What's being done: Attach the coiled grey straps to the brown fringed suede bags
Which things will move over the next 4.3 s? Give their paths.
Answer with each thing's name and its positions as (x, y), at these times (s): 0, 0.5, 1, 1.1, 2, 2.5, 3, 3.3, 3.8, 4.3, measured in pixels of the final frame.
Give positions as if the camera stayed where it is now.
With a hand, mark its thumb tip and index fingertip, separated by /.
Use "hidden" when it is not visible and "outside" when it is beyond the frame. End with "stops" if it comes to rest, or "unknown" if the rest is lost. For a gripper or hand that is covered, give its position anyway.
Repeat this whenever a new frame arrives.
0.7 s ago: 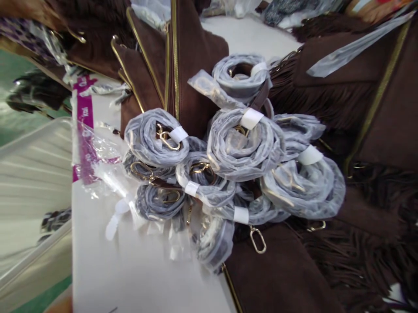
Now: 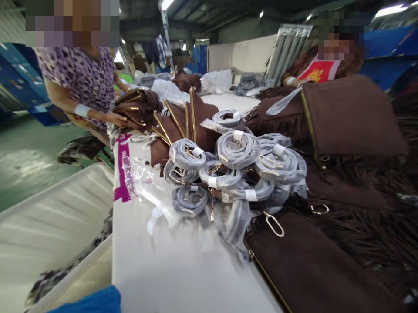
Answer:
clear plastic packet of tag fasteners: (149, 191) (149, 191) (149, 191) (149, 191) (141, 255) (161, 249) (165, 242) (164, 250) (162, 256) (160, 257)

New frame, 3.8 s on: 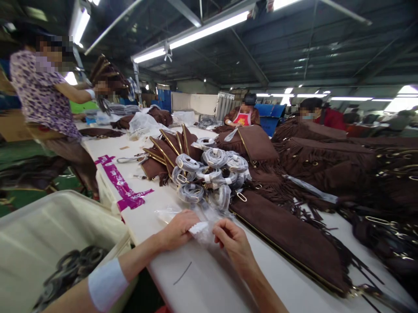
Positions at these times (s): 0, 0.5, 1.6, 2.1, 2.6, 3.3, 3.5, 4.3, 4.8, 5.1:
coiled grey strap with gold clasps: (187, 163) (187, 163) (187, 163) (187, 163) (202, 180) (242, 228) (268, 260) (247, 250) (251, 258) (251, 255)
clear plastic packet of tag fasteners: (189, 223) (188, 225) (169, 217) stops
left hand: (199, 229)/(196, 236) (198, 230)/(196, 237) (211, 221)/(220, 215) (243, 232)/(239, 247) unknown
right hand: (213, 227)/(215, 236) (211, 229)/(214, 240) (254, 233)/(246, 250) (241, 219)/(233, 218) (251, 218)/(247, 222) (300, 208)/(289, 209) (276, 214)/(277, 226) (265, 208)/(263, 217) (268, 206)/(268, 204) (291, 207)/(285, 194)

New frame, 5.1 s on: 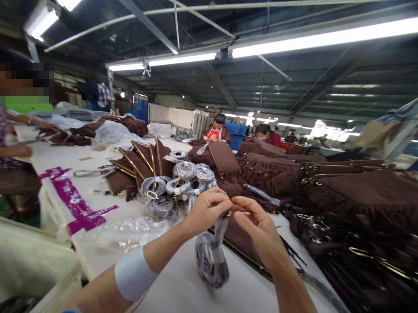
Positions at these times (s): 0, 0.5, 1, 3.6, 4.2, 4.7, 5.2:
brown fringed suede bag: (251, 243) (251, 243) (247, 228) (239, 221) (239, 214) (243, 215) (239, 213)
coiled grey strap with gold clasps: (212, 260) (289, 296) (264, 291) outside (276, 311) (272, 297) (267, 288)
left hand: (234, 203)/(233, 215) (241, 227)/(246, 217) (224, 210)/(222, 213) (259, 234)/(270, 232) (264, 240)/(264, 242) (279, 253)/(277, 254) (272, 235)/(267, 236)
right hand: (237, 210)/(236, 200) (311, 223)/(306, 211) (272, 242)/(275, 252) (277, 247)/(272, 250) (276, 238)/(269, 238) unknown

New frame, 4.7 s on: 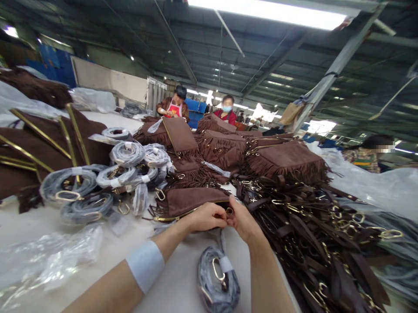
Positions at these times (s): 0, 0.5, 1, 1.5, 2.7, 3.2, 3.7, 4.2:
brown fringed suede bag: (193, 202) (189, 201) (187, 202) (185, 201) (183, 201) (182, 201) (194, 207) (191, 218)
coiled grey strap with gold clasps: (218, 278) (215, 271) (214, 267) (215, 266) (214, 267) (216, 267) (209, 260) hidden
left hand: (226, 226)/(224, 227) (221, 211)/(217, 212) (221, 202)/(218, 204) (220, 200)/(218, 200) (217, 200)/(217, 203) (216, 203)/(218, 204) (179, 216)/(183, 213) (193, 226)/(193, 231)

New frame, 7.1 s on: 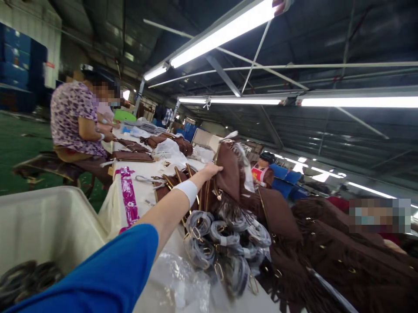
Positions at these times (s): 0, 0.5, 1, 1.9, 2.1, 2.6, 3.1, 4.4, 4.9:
coiled grey strap with gold clasps: (234, 219) (234, 219) (234, 219) (234, 219) (234, 219) (234, 219) (234, 219) (247, 228) outside
clear plastic packet of tag fasteners: (180, 280) (180, 280) (173, 282) (178, 304) (177, 299) (180, 297) (182, 277) (192, 284) (192, 284)

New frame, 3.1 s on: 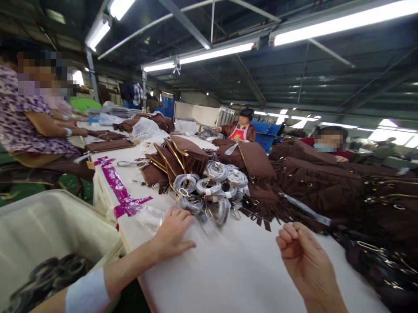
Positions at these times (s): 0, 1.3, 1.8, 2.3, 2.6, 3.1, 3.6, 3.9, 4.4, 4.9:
coiled grey strap with gold clasps: (216, 170) (226, 178) (232, 245) (235, 247) (254, 256) (251, 254) (252, 247) (253, 243) (246, 241) (256, 245)
left hand: (195, 242)/(197, 225) (226, 189)/(230, 184) (255, 238)/(252, 235) (263, 229)/(263, 236) (276, 229)/(268, 232) (269, 226)/(272, 220) (273, 227)/(266, 242) (267, 226)/(262, 239) (264, 228)/(262, 237) (281, 240)/(270, 250)
right hand: (296, 224)/(297, 232) (286, 231)/(280, 231) (337, 234)/(327, 229) (314, 232)/(308, 236) (282, 225)/(277, 233) (268, 228)/(269, 243) (327, 232)/(321, 234) (309, 232)/(301, 231) (298, 232)/(290, 238) (306, 234)/(301, 243)

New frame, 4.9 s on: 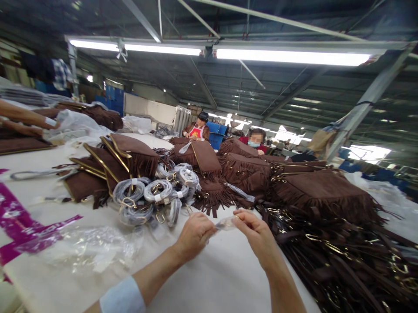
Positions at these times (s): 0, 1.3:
left hand: (219, 228)/(212, 239) (211, 236)/(226, 215)

